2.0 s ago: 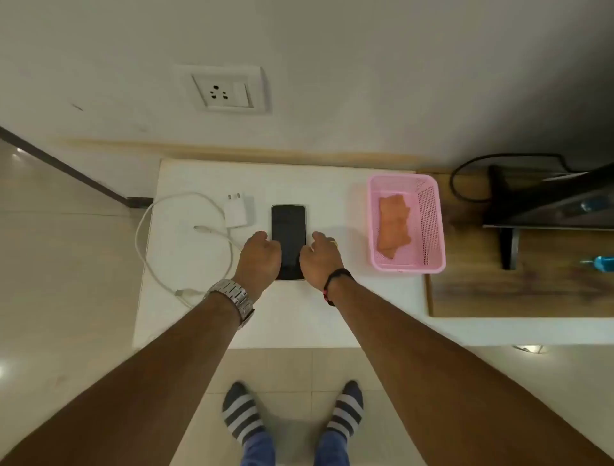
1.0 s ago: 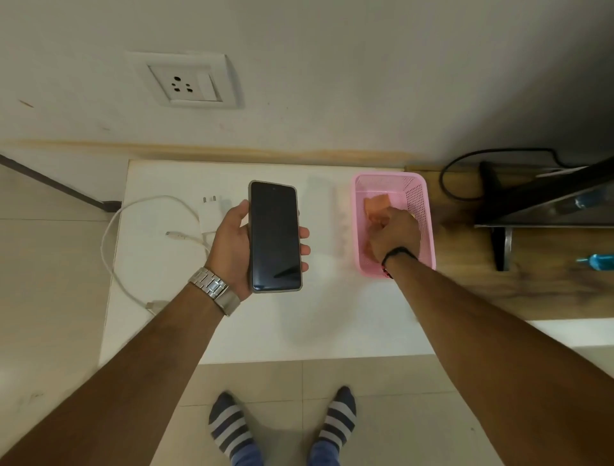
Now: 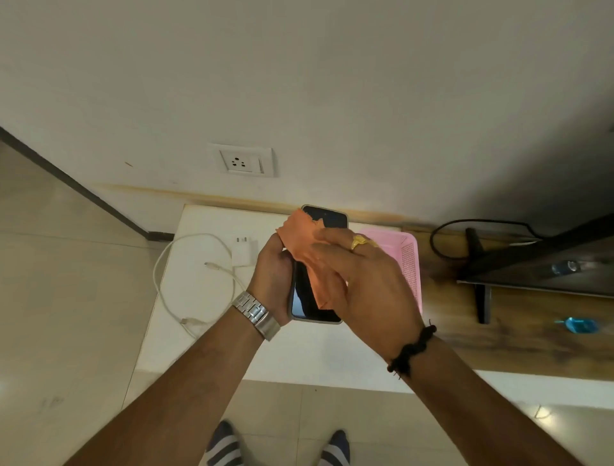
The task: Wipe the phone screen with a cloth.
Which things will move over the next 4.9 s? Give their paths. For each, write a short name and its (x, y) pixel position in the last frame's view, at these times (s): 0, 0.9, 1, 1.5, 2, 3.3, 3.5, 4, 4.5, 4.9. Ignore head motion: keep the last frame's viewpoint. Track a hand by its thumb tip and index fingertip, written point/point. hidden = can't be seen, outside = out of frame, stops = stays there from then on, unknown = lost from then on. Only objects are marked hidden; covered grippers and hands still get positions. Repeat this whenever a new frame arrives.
black smartphone: (319, 266) (327, 276) (327, 277) (328, 268) (327, 276) (320, 274) (311, 262) (312, 258) (301, 242) (308, 247)
orange cloth: (312, 255) (326, 270) (329, 262) (324, 262) (328, 249) (326, 252) (308, 266) (333, 240) (308, 238) (322, 248)
left hand: (294, 227)/(330, 237) (312, 238)/(340, 257) (317, 238)/(350, 255) (315, 229)/(346, 243) (312, 233)/(346, 246) (295, 227)/(330, 232) (289, 219)/(324, 222) (279, 212)/(325, 220) (270, 195)/(314, 205) (277, 199)/(322, 209)
right hand: (323, 267)/(312, 244) (319, 241)/(307, 222) (332, 219)/(314, 209) (329, 214)/(309, 207) (335, 200)/(317, 196) (316, 231)/(308, 205) (292, 254)/(285, 239) (329, 213)/(322, 195) (302, 241)/(293, 228) (310, 246)/(300, 217)

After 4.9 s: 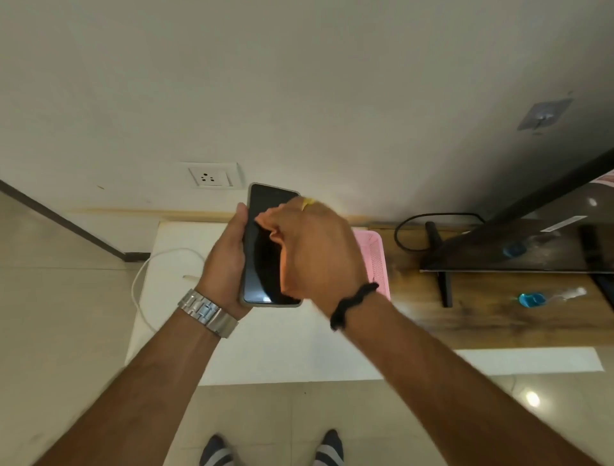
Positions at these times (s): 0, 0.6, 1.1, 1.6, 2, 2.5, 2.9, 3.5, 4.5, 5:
black smartphone: (272, 246) (281, 236) (284, 236) (284, 234) (284, 232) (277, 233) (277, 237) (289, 252) (290, 269) (300, 277)
orange cloth: (280, 244) (271, 289) (284, 255) (278, 288) (287, 270) (274, 292) (305, 275) (311, 248) (281, 240) (299, 222)
left hand: (241, 206)/(283, 212) (253, 205)/(296, 215) (258, 204)/(300, 210) (258, 204)/(300, 213) (259, 202)/(299, 213) (245, 197)/(292, 207) (245, 202)/(296, 209) (257, 212)/(299, 222) (272, 233)/(305, 236) (276, 240)/(310, 248)
right hand: (272, 244)/(261, 220) (268, 284)/(255, 282) (278, 241)/(267, 229) (275, 280)/(264, 266) (285, 236)/(274, 227) (273, 297)/(267, 280) (300, 270)/(291, 249) (312, 237)/(303, 230) (291, 245)/(280, 246) (303, 216)/(293, 213)

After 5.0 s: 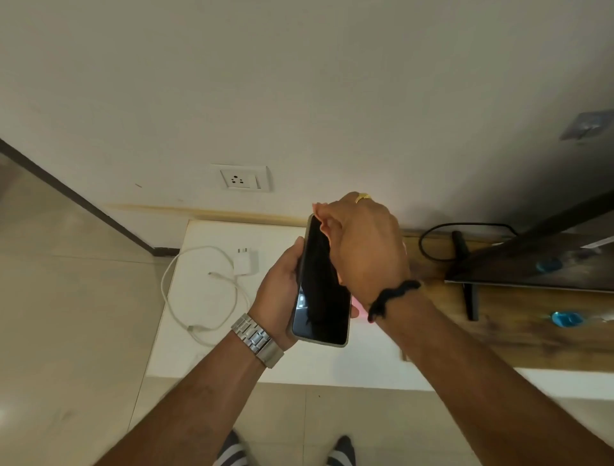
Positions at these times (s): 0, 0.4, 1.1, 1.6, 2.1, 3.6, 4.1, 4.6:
black smartphone: (325, 282) (315, 273) (314, 270) (315, 267) (316, 269) (305, 281) (290, 277) (280, 255)
orange cloth: (326, 227) (297, 246) (308, 275) (325, 236) (309, 273) (299, 246) (356, 202) (265, 274)
left hand: (303, 243)/(336, 253) (305, 239)/(330, 243) (297, 234)/(330, 239) (290, 235)/(328, 243) (296, 239)/(327, 240) (293, 239)/(317, 244) (271, 239)/(319, 247) (261, 228)/(305, 234)
right hand: (331, 222)/(321, 218) (301, 256)/(292, 250) (309, 263)/(294, 257) (311, 261)/(333, 277) (305, 265)/(311, 225) (298, 272)/(289, 221) (373, 193)/(357, 205) (279, 332)/(251, 301)

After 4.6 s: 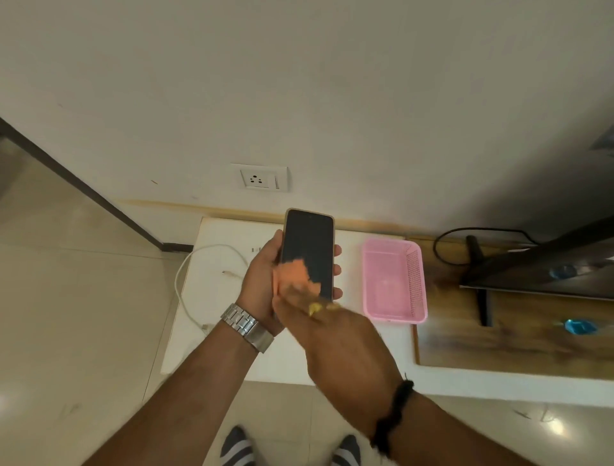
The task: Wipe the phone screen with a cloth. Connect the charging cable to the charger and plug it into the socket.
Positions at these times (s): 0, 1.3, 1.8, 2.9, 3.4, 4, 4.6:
black smartphone: (307, 259) (301, 264) (321, 264) (310, 268) (296, 290) (292, 287) (291, 286)
orange cloth: (294, 280) (290, 278) (322, 238) (305, 319) (338, 314) (338, 306) (333, 300)
left hand: (289, 232)/(331, 239) (284, 232)/(320, 242) (308, 233)/(341, 242) (305, 243)/(322, 253) (294, 276)/(291, 286) (293, 271)/(283, 274) (331, 280)/(331, 282)
right hand: (308, 339)/(280, 307) (312, 294)/(285, 274) (334, 262)/(312, 253) (314, 315)/(300, 303) (347, 308)/(340, 301) (350, 310)/(343, 300) (339, 304)/(338, 304)

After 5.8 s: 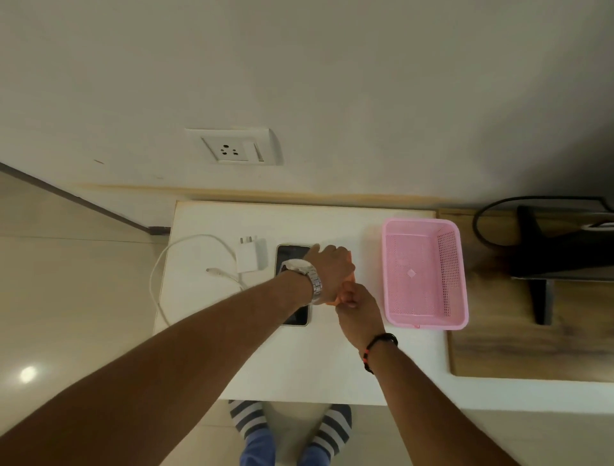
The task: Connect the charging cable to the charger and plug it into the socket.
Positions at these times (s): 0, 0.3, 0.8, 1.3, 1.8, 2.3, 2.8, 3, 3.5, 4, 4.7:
orange cloth: (345, 283) (316, 285) stops
white charger adapter: (247, 256) (247, 256) (247, 256) (244, 244) (135, 232) (139, 251) (156, 218) (169, 211) (172, 202) (181, 217) (211, 221)
white charging cable: (196, 282) (196, 282) (196, 282) (196, 282) (196, 282) (191, 302) (137, 319) (138, 318) (144, 319) (150, 319) (165, 319)
left hand: (335, 289)/(343, 271) (258, 239)/(263, 231) (224, 252)/(233, 249) (241, 240)/(230, 243) (129, 221)/(136, 219) (126, 239)/(148, 237) (135, 194)/(156, 204) (143, 184)/(171, 194) (157, 180)/(170, 185) (169, 204)/(176, 198) (190, 223)/(204, 226)
right hand: (344, 301)/(339, 301) (303, 288)/(296, 278) (258, 262)/(254, 264) (253, 254)/(240, 246) (207, 347)/(211, 340) (209, 335)/(211, 336) (160, 238)/(156, 242) (163, 229)/(157, 244) (176, 231)/(171, 244) (178, 247)/(175, 248) (214, 236)/(203, 230)

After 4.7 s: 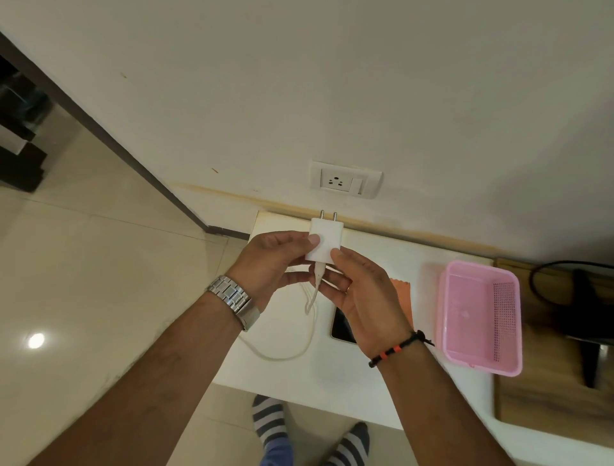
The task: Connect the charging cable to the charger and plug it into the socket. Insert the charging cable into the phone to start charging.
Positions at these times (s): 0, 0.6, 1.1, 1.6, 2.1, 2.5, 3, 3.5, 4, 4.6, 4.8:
black smartphone: (343, 320) (343, 320) (343, 320) (343, 320) (343, 320) (343, 320) (343, 320) (343, 320) (380, 316) (417, 312) (430, 306)
white charger adapter: (324, 240) (332, 209) (332, 201) stops
white charging cable: (284, 317) (281, 307) (281, 304) (280, 303) (275, 305) (274, 303) (277, 305) (299, 327) (299, 324) (328, 330) (332, 338)
left hand: (315, 240)/(318, 244) (326, 217)/(320, 216) (325, 208)/(320, 207) (325, 194)/(322, 201) (282, 295)/(285, 300) (319, 303)/(310, 314) (323, 340)/(322, 344) (334, 317)/(335, 311) (358, 309)/(345, 319) (365, 293)/(366, 300) (368, 283)/(369, 289)
right hand: (334, 255)/(321, 248) (335, 219)/(333, 218) (337, 212)/(335, 208) (337, 202)/(335, 205) (323, 313)/(324, 312) (329, 316)/(328, 314) (329, 311)/(320, 320) (384, 344)/(370, 339) (382, 330)/(371, 328) (417, 325)/(404, 320) (409, 335)/(396, 334)

